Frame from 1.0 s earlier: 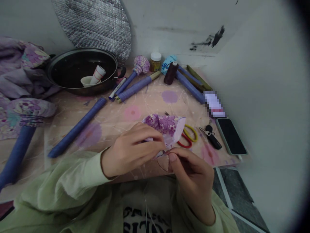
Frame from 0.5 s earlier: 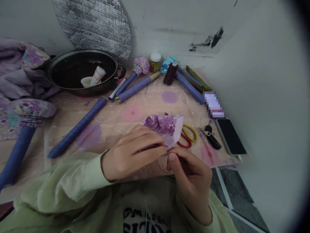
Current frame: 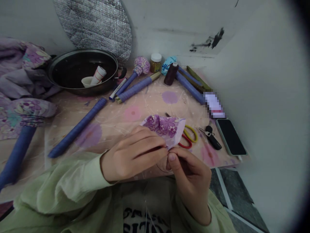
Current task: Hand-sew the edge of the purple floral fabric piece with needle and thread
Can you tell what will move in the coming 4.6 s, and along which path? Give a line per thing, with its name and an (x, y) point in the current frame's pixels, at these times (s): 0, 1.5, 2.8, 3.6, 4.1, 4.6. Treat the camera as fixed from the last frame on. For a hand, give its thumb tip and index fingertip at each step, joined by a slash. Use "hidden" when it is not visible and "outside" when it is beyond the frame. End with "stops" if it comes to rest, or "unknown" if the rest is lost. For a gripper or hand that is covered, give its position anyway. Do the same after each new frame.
purple floral fabric piece: (166, 131) (167, 134) (164, 139) (159, 143) (162, 151) (172, 147)
sewing needle with dark thread: (168, 151) (164, 152) (169, 109) (184, 88) (201, 109) (248, 117)
left hand: (163, 161)/(167, 156) (160, 149)/(167, 150) (161, 149)/(162, 152) (155, 150)/(157, 149) (164, 132)/(167, 127) (168, 111)/(174, 108)
right hand: (168, 156)/(164, 159) (169, 154)/(165, 160) (169, 107)/(169, 117) (185, 82)/(187, 93) (195, 110)/(194, 123) (233, 125)/(224, 143)

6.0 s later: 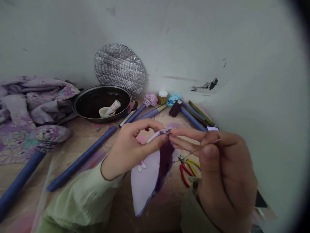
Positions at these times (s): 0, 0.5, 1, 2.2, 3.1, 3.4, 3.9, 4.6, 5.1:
purple floral fabric piece: (152, 168) (153, 160) (152, 158) (156, 163) (158, 163) (160, 162) stops
sewing needle with dark thread: (213, 142) hidden hidden (171, 140) (172, 138) (173, 140) stops
left hand: (168, 137)/(166, 134) (163, 131)/(161, 128) (158, 128)/(158, 127) (164, 137)/(166, 133) (168, 138)/(169, 135) (168, 139)/(169, 138) (167, 141)/(173, 141) (167, 142)/(174, 139) (164, 140)/(171, 137)

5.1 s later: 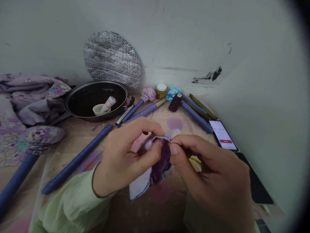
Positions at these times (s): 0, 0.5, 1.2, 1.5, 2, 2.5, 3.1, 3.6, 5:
purple floral fabric piece: (154, 168) (153, 169) (153, 168) (154, 166) (156, 167) (153, 166) (153, 170) (159, 173) (170, 181)
sewing needle with dark thread: (169, 141) (168, 141) (170, 142) (170, 144) (171, 145) (169, 143) (170, 139) (177, 137) (224, 107)
left hand: (159, 141)/(165, 137) (160, 141)/(170, 140) (164, 142)/(169, 143) (158, 145)/(171, 145) (161, 150)/(173, 153) (162, 144)/(170, 141) (163, 144)/(174, 144) (171, 153)/(178, 154) (161, 164)/(174, 167)
right hand: (173, 147)/(168, 152) (173, 148)/(168, 154) (176, 148)/(169, 153) (175, 148)/(168, 153) (175, 151)/(169, 155) (174, 153)/(167, 160) (175, 146)/(170, 157) (175, 138)/(174, 144) (229, 94)/(231, 107)

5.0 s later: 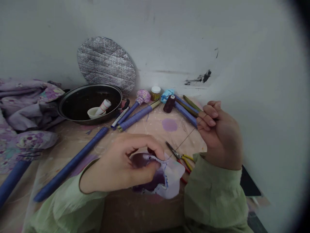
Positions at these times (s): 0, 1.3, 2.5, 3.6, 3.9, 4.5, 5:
purple floral fabric piece: (161, 177) (148, 166) (141, 149) (143, 153) (144, 152) (142, 145) (141, 148)
sewing needle with dark thread: (209, 107) (182, 124) (156, 139) (156, 138) (154, 140) (152, 143) hidden
left hand: (153, 162)/(164, 163) (153, 139)/(159, 145) (151, 136)/(149, 128) (149, 141)/(158, 122) (145, 141)/(159, 118) (147, 142)/(161, 119) (148, 140)/(161, 121)
right hand: (213, 95)/(215, 107) (177, 125)/(177, 134) (158, 140)/(157, 147) (158, 143)/(154, 147) (156, 143)/(153, 148) (155, 144)/(152, 151) (154, 143)/(156, 143)

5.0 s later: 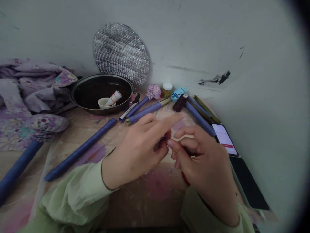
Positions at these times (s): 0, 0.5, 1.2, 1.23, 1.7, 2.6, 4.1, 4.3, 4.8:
purple floral fabric piece: (158, 144) (157, 144) (154, 144) (155, 144) (158, 156) (164, 132) (165, 149) (164, 149) (168, 146)
sewing needle with dark thread: hidden hidden (168, 147) (169, 147) (169, 138) (174, 132) (180, 136) (179, 136) (176, 131)
left hand: (165, 137)/(184, 119) (166, 136)/(185, 119) (158, 129)/(179, 107) (159, 130)/(178, 107) (163, 132)/(181, 113) (170, 129)/(169, 128) (174, 135)/(175, 136) (176, 136)/(177, 136) (177, 136)/(182, 138)
right hand: (170, 140)/(172, 141) (172, 140)/(180, 144) (173, 142)/(170, 146) (173, 142)/(170, 146) (171, 140)/(167, 145) (177, 137)/(175, 141) (184, 136)/(180, 147) (184, 136)/(179, 146) (181, 141)/(180, 152)

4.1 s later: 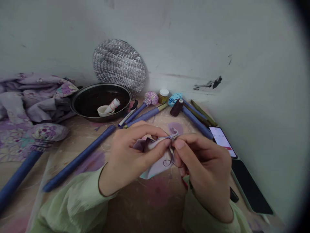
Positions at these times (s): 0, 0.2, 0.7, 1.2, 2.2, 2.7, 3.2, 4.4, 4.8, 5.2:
purple floral fabric piece: (159, 154) (158, 154) (161, 151) (166, 160) (173, 167) (176, 179) (177, 196) (149, 168) (146, 172) (146, 169)
sewing needle with dark thread: (172, 140) (172, 141) (169, 136) (175, 139) (183, 140) (206, 120) (214, 119) (192, 163) (205, 212) (201, 197)
left hand: (167, 140)/(168, 141) (169, 141)/(170, 141) (170, 141)/(173, 143) (171, 146)/(178, 154) (179, 157)/(179, 162) (180, 168)/(184, 171) (184, 185)/(186, 190) (151, 202)/(153, 194) (135, 210)/(142, 201) (144, 209)/(147, 211)
right hand: (176, 141)/(173, 151) (176, 141)/(171, 150) (174, 146)/(173, 156) (179, 137)/(177, 140) (185, 131)/(181, 138) (210, 109)/(214, 117) (217, 108)/(222, 114) (189, 165)/(187, 172) (202, 212)/(199, 222) (201, 199)/(197, 207)

